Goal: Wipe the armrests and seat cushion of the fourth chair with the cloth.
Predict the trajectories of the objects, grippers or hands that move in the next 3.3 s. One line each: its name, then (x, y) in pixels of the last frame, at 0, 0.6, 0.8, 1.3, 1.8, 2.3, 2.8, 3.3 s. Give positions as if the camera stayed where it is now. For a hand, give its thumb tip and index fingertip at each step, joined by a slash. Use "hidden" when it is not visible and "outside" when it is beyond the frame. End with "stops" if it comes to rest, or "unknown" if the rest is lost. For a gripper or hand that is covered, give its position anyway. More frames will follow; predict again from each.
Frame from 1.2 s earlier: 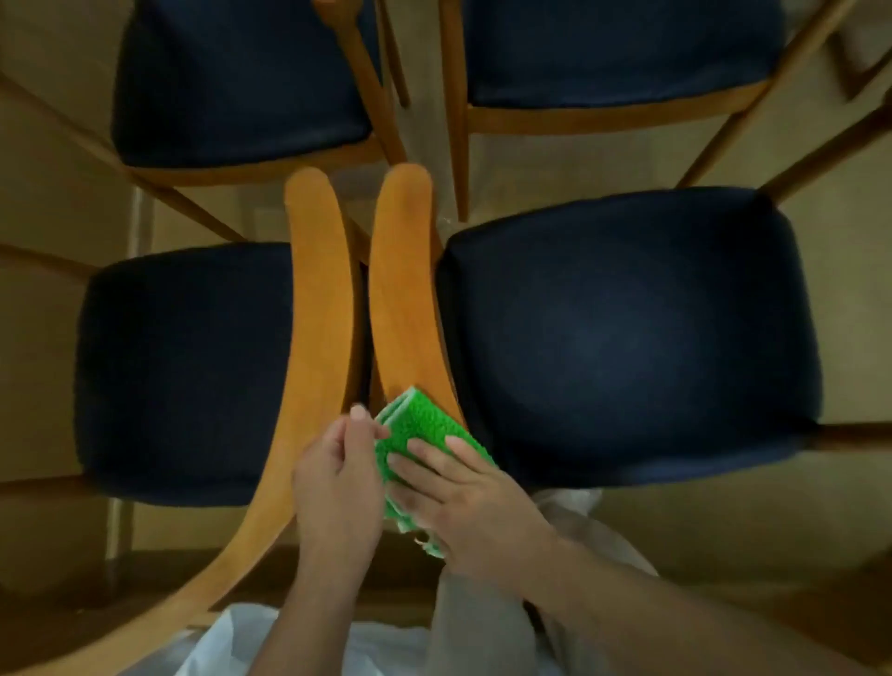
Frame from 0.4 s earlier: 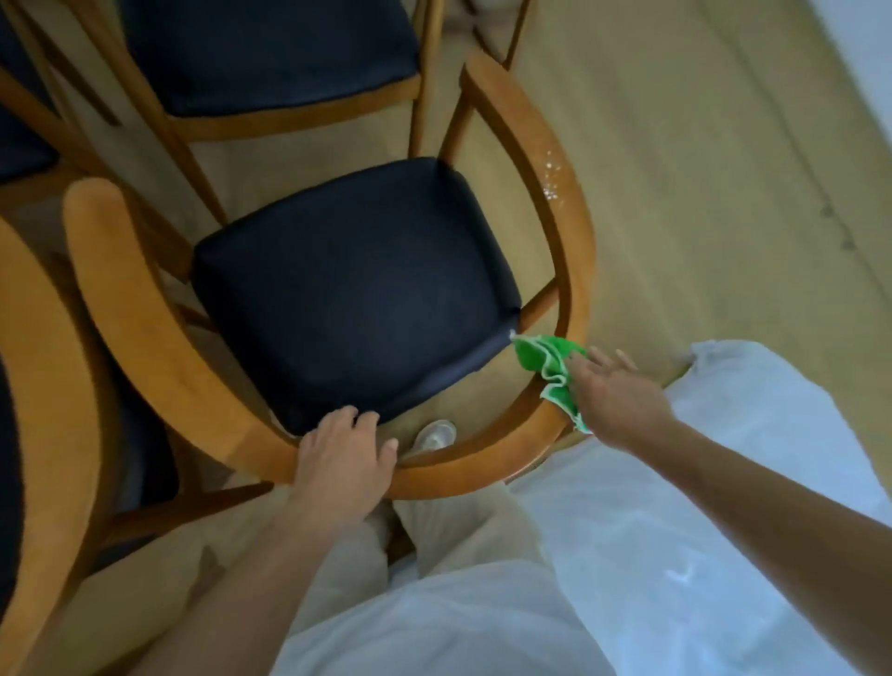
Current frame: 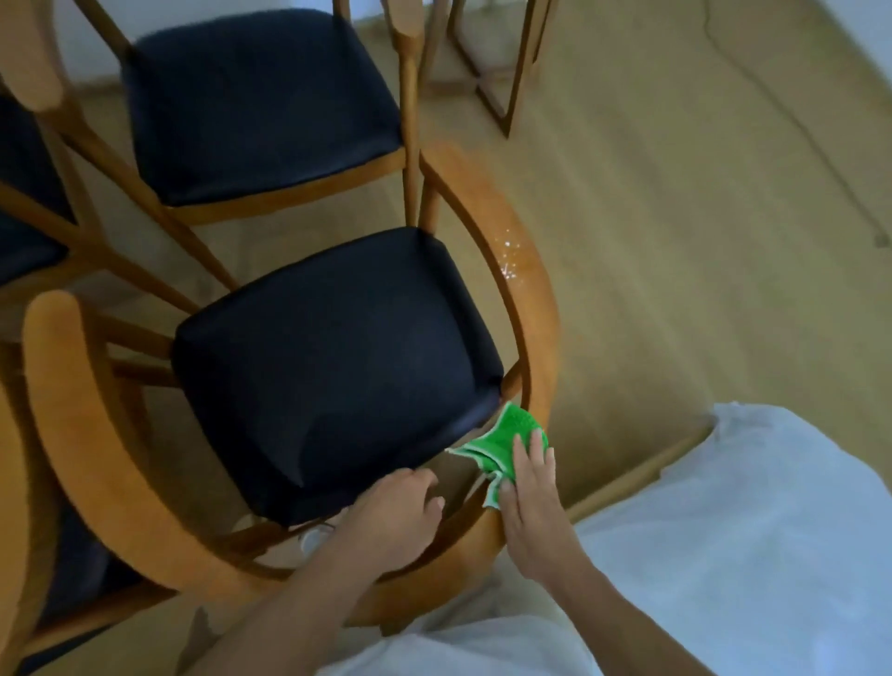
green cloth with white trim: (503, 446) (511, 278) (479, 212) (500, 266) (412, 155) (422, 290) (417, 256) (381, 329)
left hand: (441, 488)/(438, 469) (484, 361)/(471, 354) (462, 365)/(447, 360) (376, 334)/(361, 335) (415, 324)/(404, 320) (396, 367)/(392, 369) (361, 355)/(358, 350) (329, 370)/(343, 377)
right hand: (503, 473)/(516, 429) (503, 292)/(503, 265) (471, 227)/(470, 191) (498, 299)/(491, 256) (409, 154)/(401, 139) (439, 298)/(448, 273) (396, 255)/(408, 234) (383, 301)/(362, 313)

